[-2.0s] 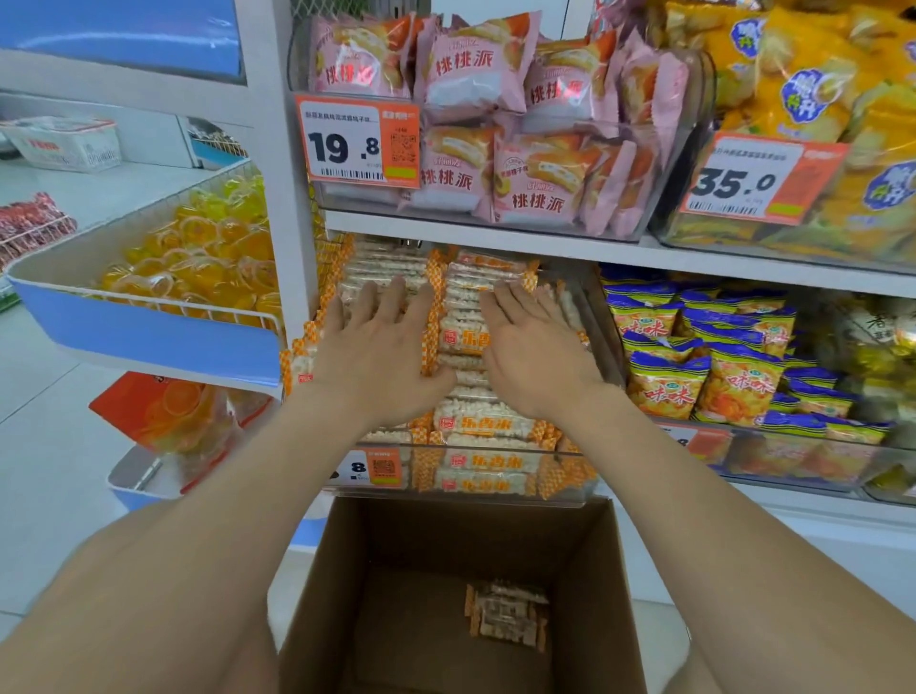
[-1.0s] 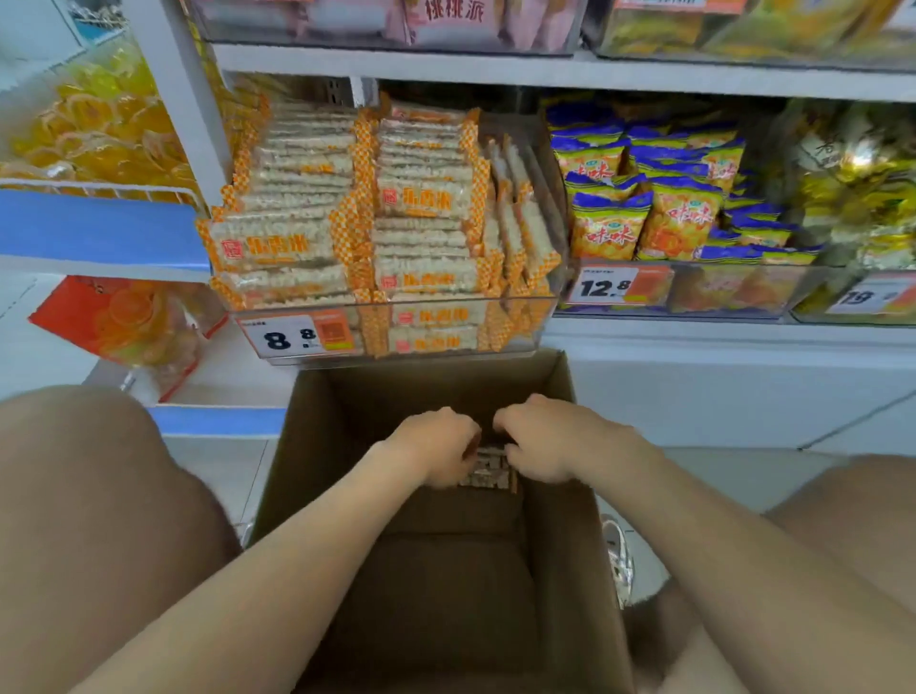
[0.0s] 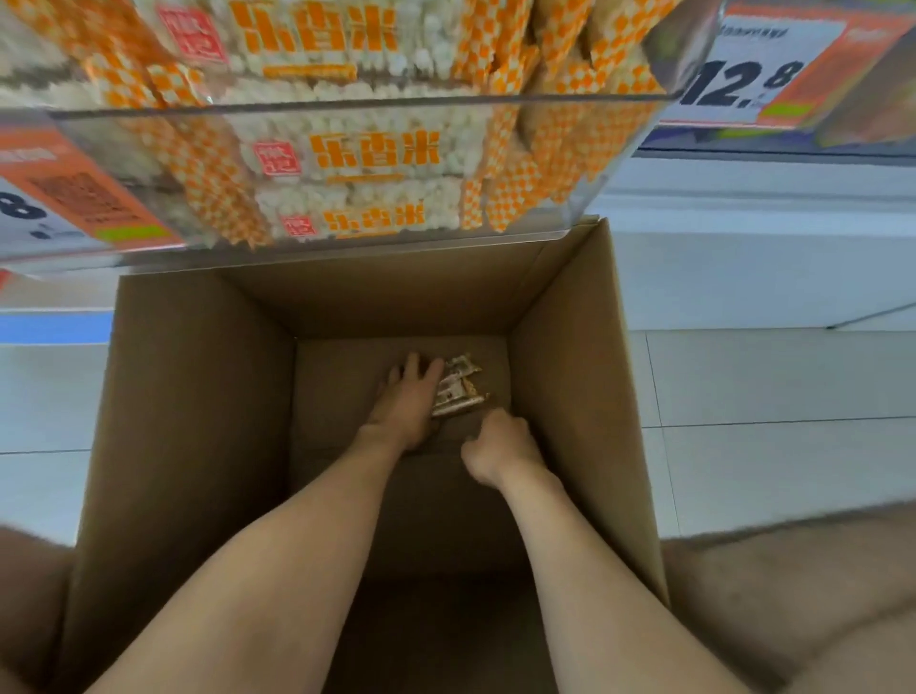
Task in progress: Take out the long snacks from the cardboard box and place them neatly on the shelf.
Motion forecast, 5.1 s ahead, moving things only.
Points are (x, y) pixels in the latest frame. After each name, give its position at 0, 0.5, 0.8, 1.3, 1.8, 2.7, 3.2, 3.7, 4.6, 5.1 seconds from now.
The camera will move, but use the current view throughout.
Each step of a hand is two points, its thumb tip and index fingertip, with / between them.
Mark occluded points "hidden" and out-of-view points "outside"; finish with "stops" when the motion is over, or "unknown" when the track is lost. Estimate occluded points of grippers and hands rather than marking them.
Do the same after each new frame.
bunch of long orange-and-white rice snack packs: (452, 388) (421, 389) (426, 375) (434, 344) (225, 296) (295, 221) (237, 286) outside outside outside
left hand: (432, 424)/(439, 366) (422, 434)/(404, 377) (459, 442)/(415, 335) (321, 444)/(375, 351) unknown
right hand: (470, 438)/(476, 427) (478, 430)/(480, 410) (424, 390)/(435, 370) (446, 335)/(430, 280) (268, 437)/(159, 291) (349, 374)/(275, 59) unknown

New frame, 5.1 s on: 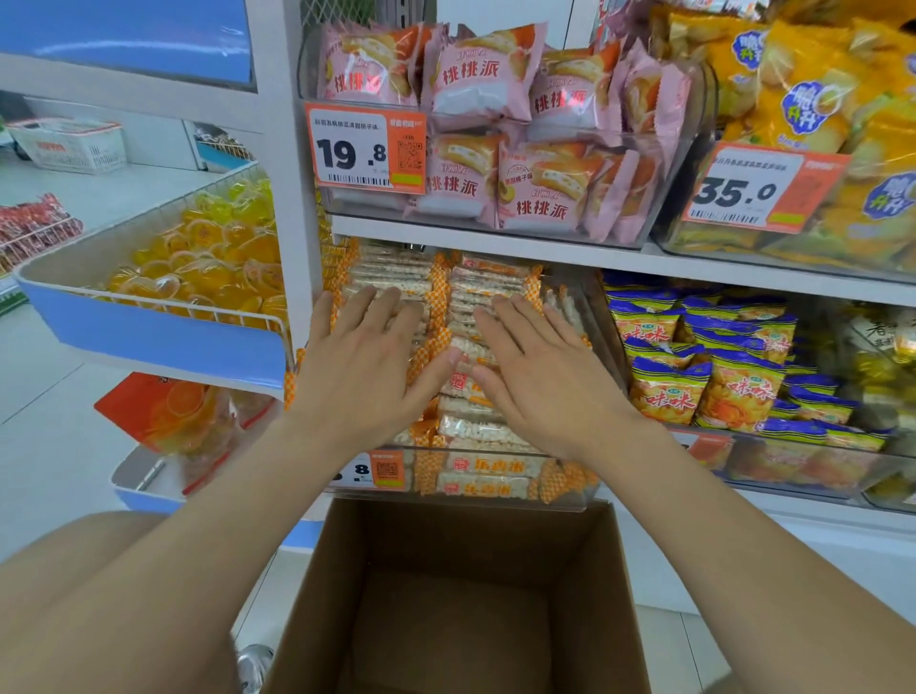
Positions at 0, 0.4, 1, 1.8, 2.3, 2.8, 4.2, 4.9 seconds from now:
left hand: (452, 348)/(416, 312) (417, 464)/(422, 334) (403, 407)/(399, 350) (366, 404)/(400, 354) (388, 412)/(402, 346) (386, 410)/(397, 344) (463, 425)/(451, 409) (455, 409)/(452, 396)
right hand: (476, 363)/(486, 310) (492, 436)/(498, 415) (503, 395)/(484, 325) (472, 391)/(482, 324) (467, 387)/(478, 318) (493, 373)/(492, 356) (515, 379)/(504, 342) (502, 367)/(491, 324)

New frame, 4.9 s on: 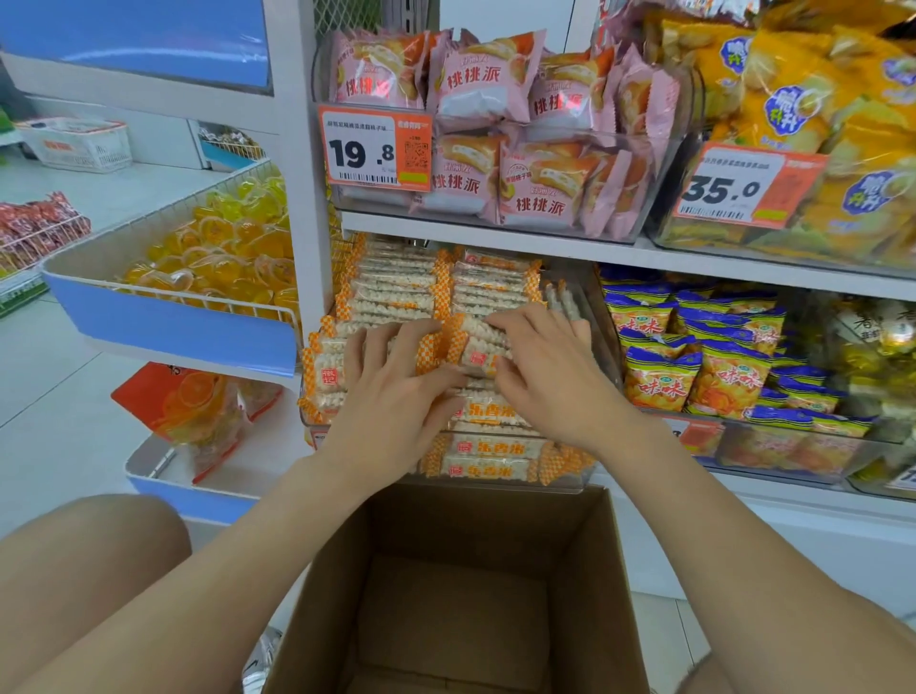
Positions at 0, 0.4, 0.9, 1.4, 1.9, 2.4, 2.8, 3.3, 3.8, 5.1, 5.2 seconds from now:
left hand: (457, 395)/(455, 383) (455, 390)/(419, 328) (458, 392)/(419, 320) (447, 407)/(410, 310) (371, 395)/(342, 365) (367, 377)/(322, 322) (368, 380)/(323, 326) (368, 379)/(327, 320) (367, 379)/(330, 313) (451, 417)/(458, 389) (455, 419)/(460, 393)
right hand: (502, 355)/(492, 315) (511, 364)/(489, 317) (497, 379)/(478, 318) (483, 375)/(473, 322) (396, 381)/(377, 337) (432, 376)/(386, 328) (434, 380)/(382, 332) (425, 376)/(385, 327) (402, 371)/(389, 322) (526, 428)/(523, 408) (531, 426)/(526, 409)

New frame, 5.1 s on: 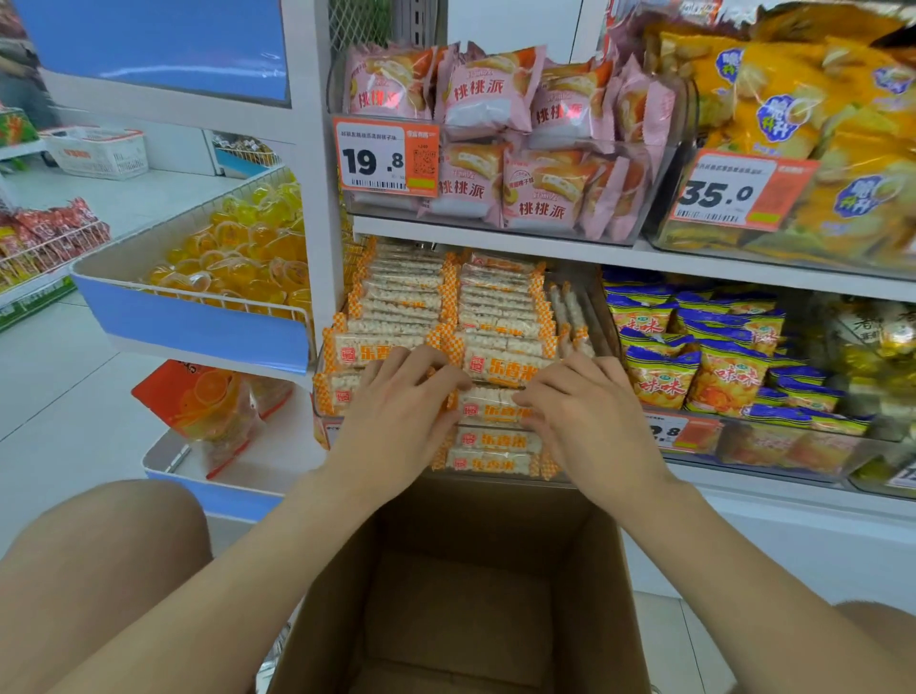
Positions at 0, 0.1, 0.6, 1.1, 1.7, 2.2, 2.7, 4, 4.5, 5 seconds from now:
left hand: (456, 411)/(462, 385) (459, 414)/(465, 389) (467, 413)/(470, 394) (459, 412)/(457, 376) (376, 406)/(392, 367) (296, 378)/(334, 372) (341, 375)/(335, 373) (431, 353)/(407, 309) (453, 330)/(426, 283) (444, 316)/(416, 282)
right hand: (528, 423)/(525, 404) (533, 421)/(528, 405) (543, 429)/(523, 419) (512, 393)/(517, 384) (514, 368)/(513, 342) (425, 390)/(419, 367) (404, 403)/(388, 391) (459, 350)/(490, 306) (478, 342)/(510, 296) (479, 330)/(503, 291)

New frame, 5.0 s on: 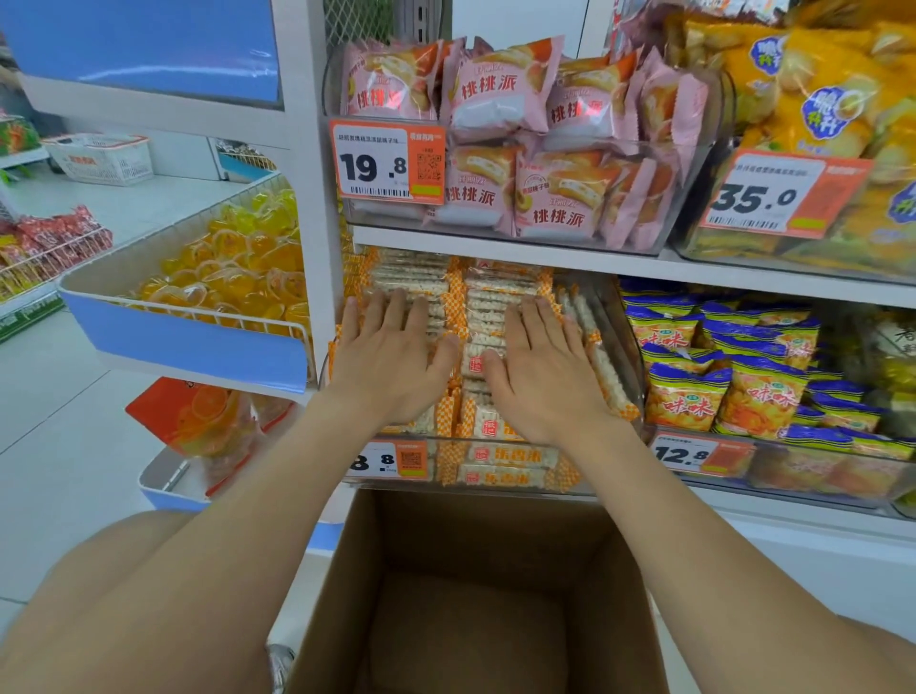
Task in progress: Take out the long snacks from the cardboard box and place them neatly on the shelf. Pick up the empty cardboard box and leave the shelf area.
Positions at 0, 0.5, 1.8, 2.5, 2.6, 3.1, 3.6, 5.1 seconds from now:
open brown cardboard box: (472, 618) (472, 618) (472, 618) (472, 618) (472, 618) (472, 618) outside hidden
clear plastic bin of rice snacks: (478, 395) (478, 395) (482, 368) (484, 369) (484, 369) (484, 369) (484, 369) hidden
left hand: (452, 333)/(421, 295) (416, 401)/(402, 387) (408, 396)/(336, 357) (459, 517)/(436, 543) (459, 536)/(430, 576) (439, 571)/(444, 569) (365, 645)/(336, 569) unknown
right hand: (489, 347)/(515, 303) (562, 432)/(558, 421) (566, 445)/(598, 413) (566, 545)/(573, 580) (557, 569)/(572, 613) (519, 551)/(520, 554) (655, 658)/(676, 616) unknown

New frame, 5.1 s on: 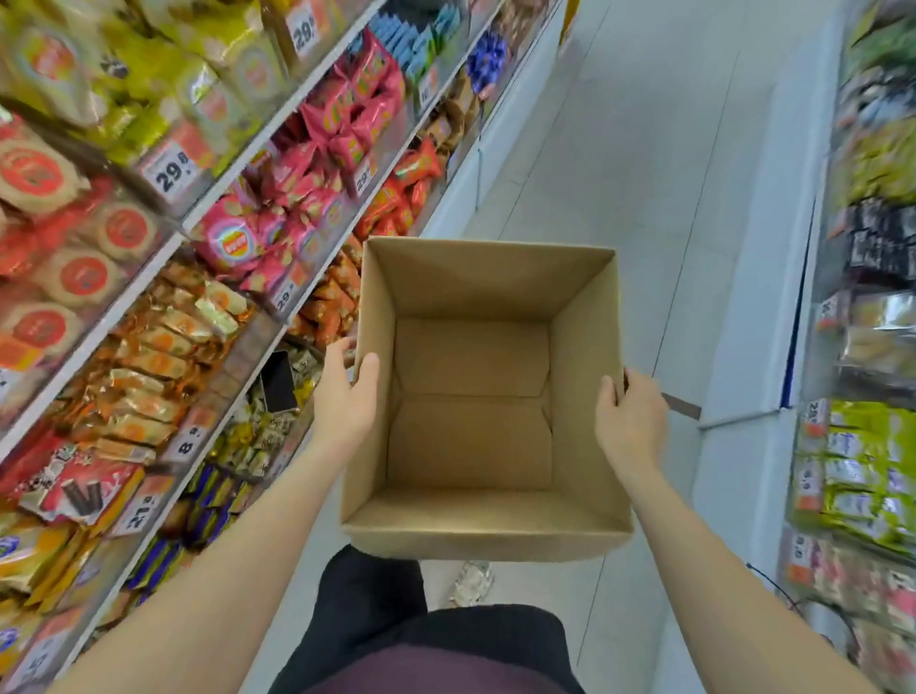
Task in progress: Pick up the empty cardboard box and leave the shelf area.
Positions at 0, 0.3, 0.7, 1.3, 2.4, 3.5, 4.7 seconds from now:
open brown cardboard box: (484, 395) (536, 270) (617, 141) outside outside outside outside
left hand: (370, 352)/(354, 336) (454, 198)/(443, 179) (550, 51)/(548, 35) outside outside outside outside
right hand: (614, 379)/(610, 389) (663, 250)/(664, 267) (741, 107)/(737, 114) outside outside outside outside

